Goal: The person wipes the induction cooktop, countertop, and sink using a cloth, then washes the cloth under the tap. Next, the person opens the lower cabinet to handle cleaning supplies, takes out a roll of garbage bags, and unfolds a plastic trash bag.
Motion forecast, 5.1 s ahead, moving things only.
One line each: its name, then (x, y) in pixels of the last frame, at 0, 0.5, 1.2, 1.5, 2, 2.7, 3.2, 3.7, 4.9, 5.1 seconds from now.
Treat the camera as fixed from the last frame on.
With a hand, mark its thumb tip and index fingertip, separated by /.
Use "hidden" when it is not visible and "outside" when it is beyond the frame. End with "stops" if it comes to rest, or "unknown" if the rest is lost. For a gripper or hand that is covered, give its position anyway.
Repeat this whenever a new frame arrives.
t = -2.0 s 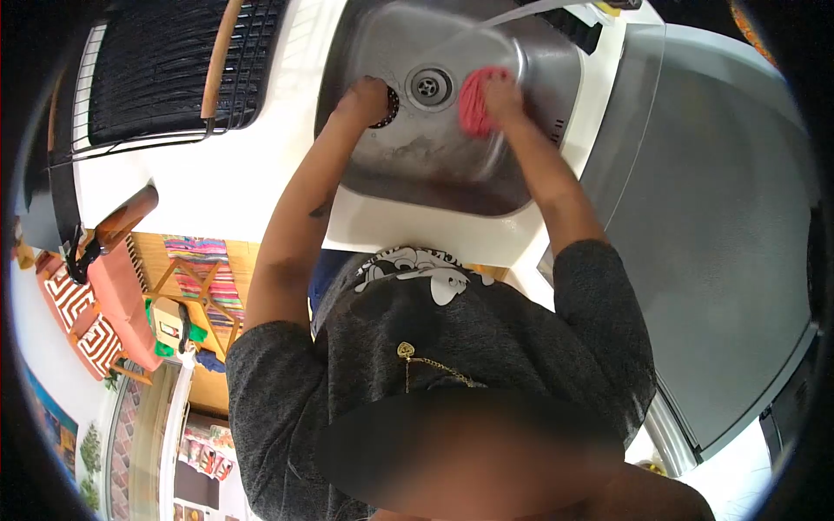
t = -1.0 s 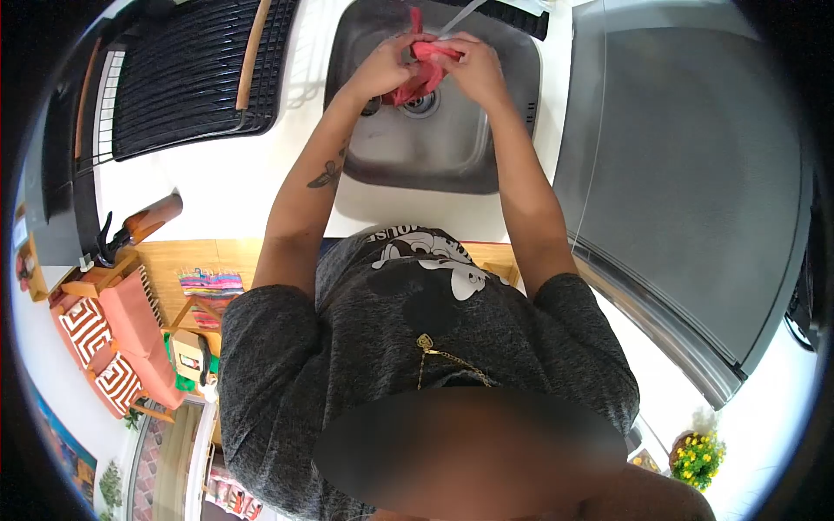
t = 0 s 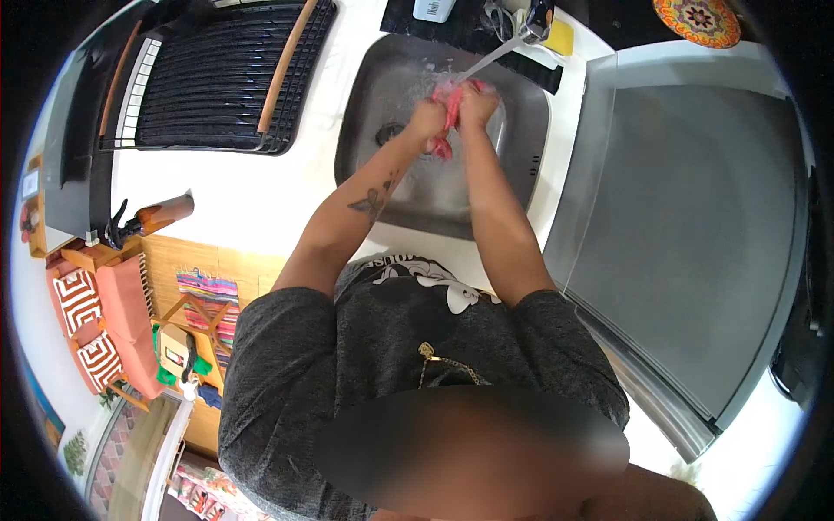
red cleaning cloth: (450, 112) (434, 106) (465, 111) (463, 107) (440, 102) (467, 162) (475, 175) (475, 175) hidden hidden
wooden cabinet door: hidden hidden hidden hidden hidden hidden hidden (447, 310) (403, 330) (424, 334)
left hand: (435, 90)/(440, 95) (415, 98)/(402, 72) (456, 82)/(463, 78) (445, 86)/(452, 56) (436, 118)/(427, 106) (403, 164)/(388, 163) (407, 199)/(405, 163) (427, 207)/(419, 172) (361, 403)/(368, 390) (376, 399)/(382, 390)
right hand: (458, 82)/(458, 84) (465, 88)/(470, 88) (489, 86)/(455, 94) (466, 83)/(448, 84) (439, 107)/(437, 92) (469, 170)/(475, 152) (502, 66)/(509, 36) (473, 137)/(474, 126) (379, 350)/(408, 341) (413, 375)/(436, 364)

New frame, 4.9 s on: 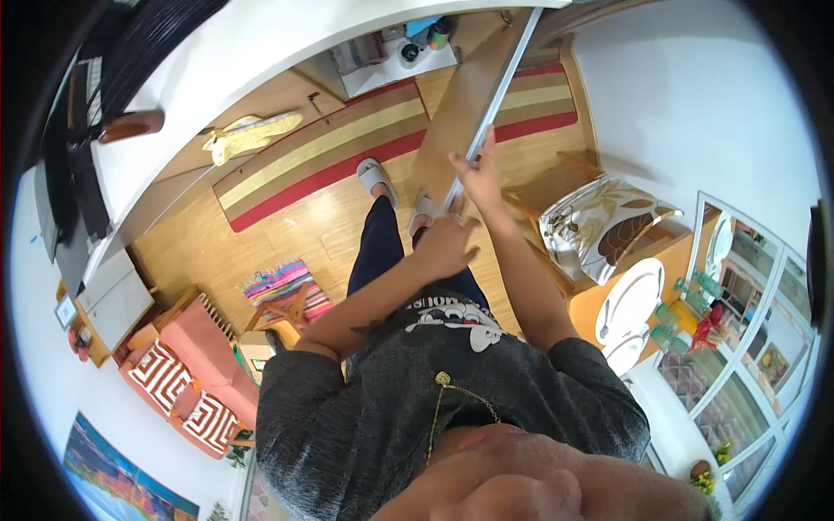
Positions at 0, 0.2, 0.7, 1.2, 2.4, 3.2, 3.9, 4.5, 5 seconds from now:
wooden cabinet door: (472, 111) (503, 117) (531, 111) (539, 121) (544, 123) (540, 134) (540, 131) (540, 123) (553, 110)
green bottle with black flip cap: (409, 55) (409, 55) (409, 55) (413, 53) (415, 52) (460, 77) (460, 77) (434, 68) (359, 119)
left hand: (474, 251)/(474, 227) (494, 242)/(496, 225) (413, 106)/(393, 88) (417, 62)/(399, 49) (409, 59)/(395, 46) (451, 36)/(457, 20) (441, 58)/(443, 47) (414, 63)/(400, 49) (351, 129)/(336, 118)
right hand: (456, 154)/(488, 127) (525, 182)/(543, 150) (575, 176)/(584, 167) (591, 184)/(600, 184) (603, 186)/(612, 189) (594, 169)/(604, 170) (587, 167)/(603, 167) (588, 167)/(603, 167) (462, 52)/(461, 46)

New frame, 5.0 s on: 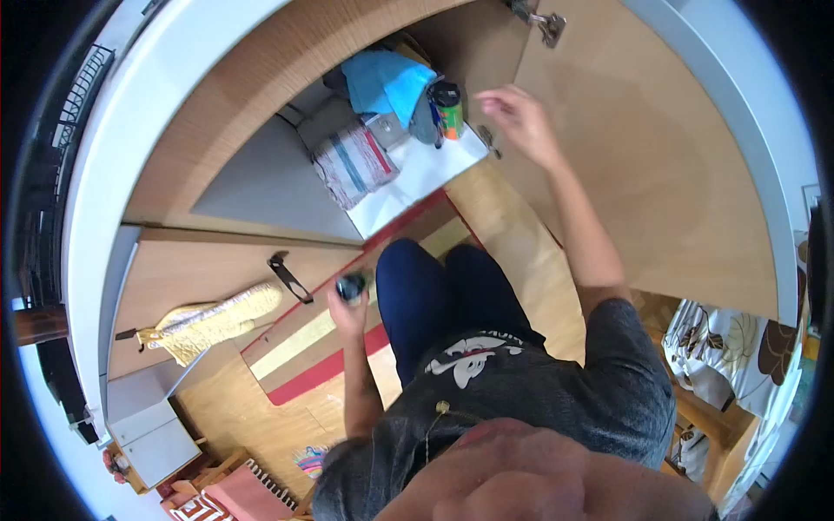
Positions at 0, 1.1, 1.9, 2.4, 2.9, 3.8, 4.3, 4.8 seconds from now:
green bottle with black flip cap: (352, 285) (361, 349) (360, 355) (347, 348) (355, 342) (348, 337) (357, 334) (350, 346)
yellow and green sponges: hidden (440, 48) (461, 67) (478, 84) (522, 138) (500, 127) (477, 83) (436, 54)
left hand: (365, 290)/(338, 279) (371, 353)/(349, 352) (372, 357)/(348, 357) (355, 345)/(335, 349) (360, 332)/(334, 334) (356, 324)/(330, 327) (363, 330)/(338, 331) (356, 344)/(331, 347)
right hand: (486, 108)/(480, 98) (442, 39)/(430, 33) (433, 78)/(429, 61) (477, 105)/(496, 73) (543, 156)/(526, 132) (534, 132)/(497, 122) (493, 85)/(477, 79) (436, 61)/(448, 43)

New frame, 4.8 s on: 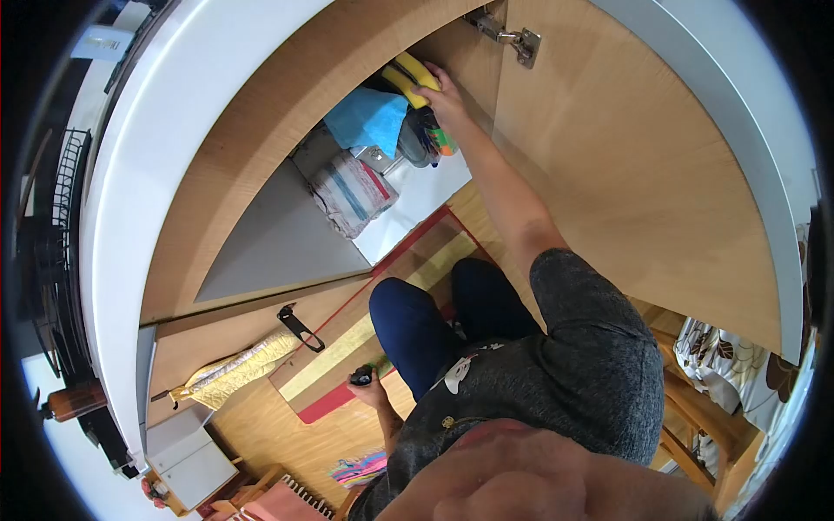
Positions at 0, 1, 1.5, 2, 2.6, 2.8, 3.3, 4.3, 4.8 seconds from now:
green bottle with black flip cap: (366, 375) (366, 379) (373, 379) (375, 387) (375, 387) (374, 386) (346, 353) (323, 351) (320, 336)
yellow and green sponges: (410, 79) (443, 83) (455, 119) (409, 77) (404, 76) (407, 73) (389, 158) (417, 86) (406, 86)
left hand: (373, 370)/(350, 374) (372, 375)/(350, 379) (377, 378)/(355, 382) (379, 386)/(357, 393) (380, 385)/(358, 391) (379, 384)/(356, 390) (359, 364)/(325, 347) (334, 361)/(301, 342) (331, 347)/(298, 322)
right hand: (412, 88)/(422, 64) (477, 81)/(435, 90) (458, 124)/(472, 125) (415, 91)/(426, 76) (408, 85)/(413, 61) (409, 80)/(421, 62) (427, 155)/(402, 154) (422, 101)/(435, 82) (433, 109)/(435, 85)

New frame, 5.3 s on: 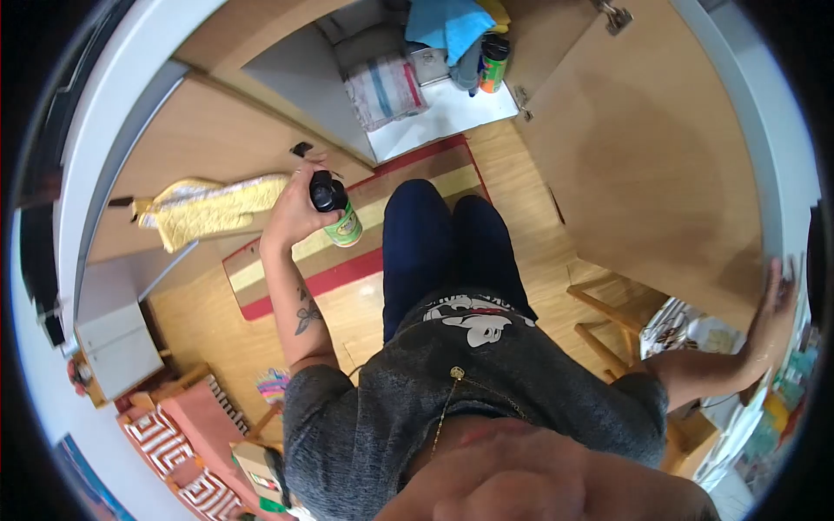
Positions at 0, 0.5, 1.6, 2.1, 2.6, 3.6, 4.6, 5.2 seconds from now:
wooden cabinet door: (658, 176) (603, 167) hidden hidden hidden hidden hidden hidden
green bottle with black flip cap: (335, 207) (243, 406) (97, 435) (68, 392) (47, 299) (46, 197) (94, 170) hidden
left hand: (334, 208)/(323, 169) (252, 410)/(214, 364) (155, 473)/(154, 468) (164, 431)/(179, 432) (77, 348)/(84, 346) (50, 205)/(50, 197) (78, 206)/(81, 210) (78, 214)/(81, 215)
right hand: (776, 262)/(792, 259) (719, 321)/(727, 304) (104, 448)/(93, 426) (72, 402)/(66, 383) (47, 307)/(46, 287) (42, 200)/(42, 193) (94, 172)/(95, 166) (85, 149)/(90, 145)

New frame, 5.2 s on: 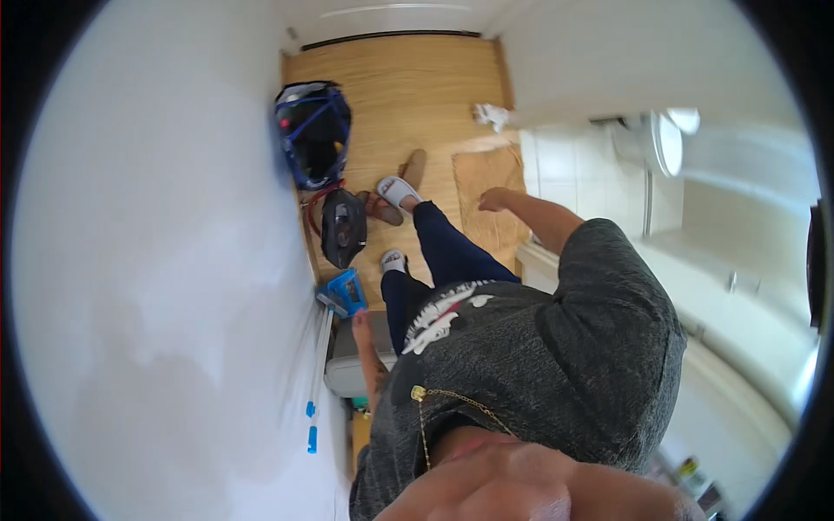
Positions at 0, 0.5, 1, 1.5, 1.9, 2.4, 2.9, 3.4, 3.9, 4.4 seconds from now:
wooden cabinet door with hook and latch: hidden hidden hidden hidden hidden (653, 381) (653, 381) (653, 381) (658, 379) (653, 398)
yellow oven mitt: hidden hidden hidden hidden (648, 363) (648, 363) (648, 363) (648, 363) (648, 363) (633, 387)
left hand: (362, 309)/(361, 306) (381, 312)/(377, 310) (527, 365)/(514, 353) (545, 420)/(539, 406) (544, 465)/(544, 458) (603, 412)/(603, 405) (650, 394)/(651, 385) (651, 383)/(654, 377) (672, 374)/(676, 368) (655, 402)/(654, 401)
right hand: (479, 207)/(484, 200) (494, 397)/(485, 398) (488, 436)/(473, 432) (496, 446)/(485, 437) (524, 497)/(523, 493) (531, 458)/(527, 457) (580, 451)/(579, 449) (622, 417)/(620, 417) (657, 399)/(655, 399) (672, 374)/(671, 373)

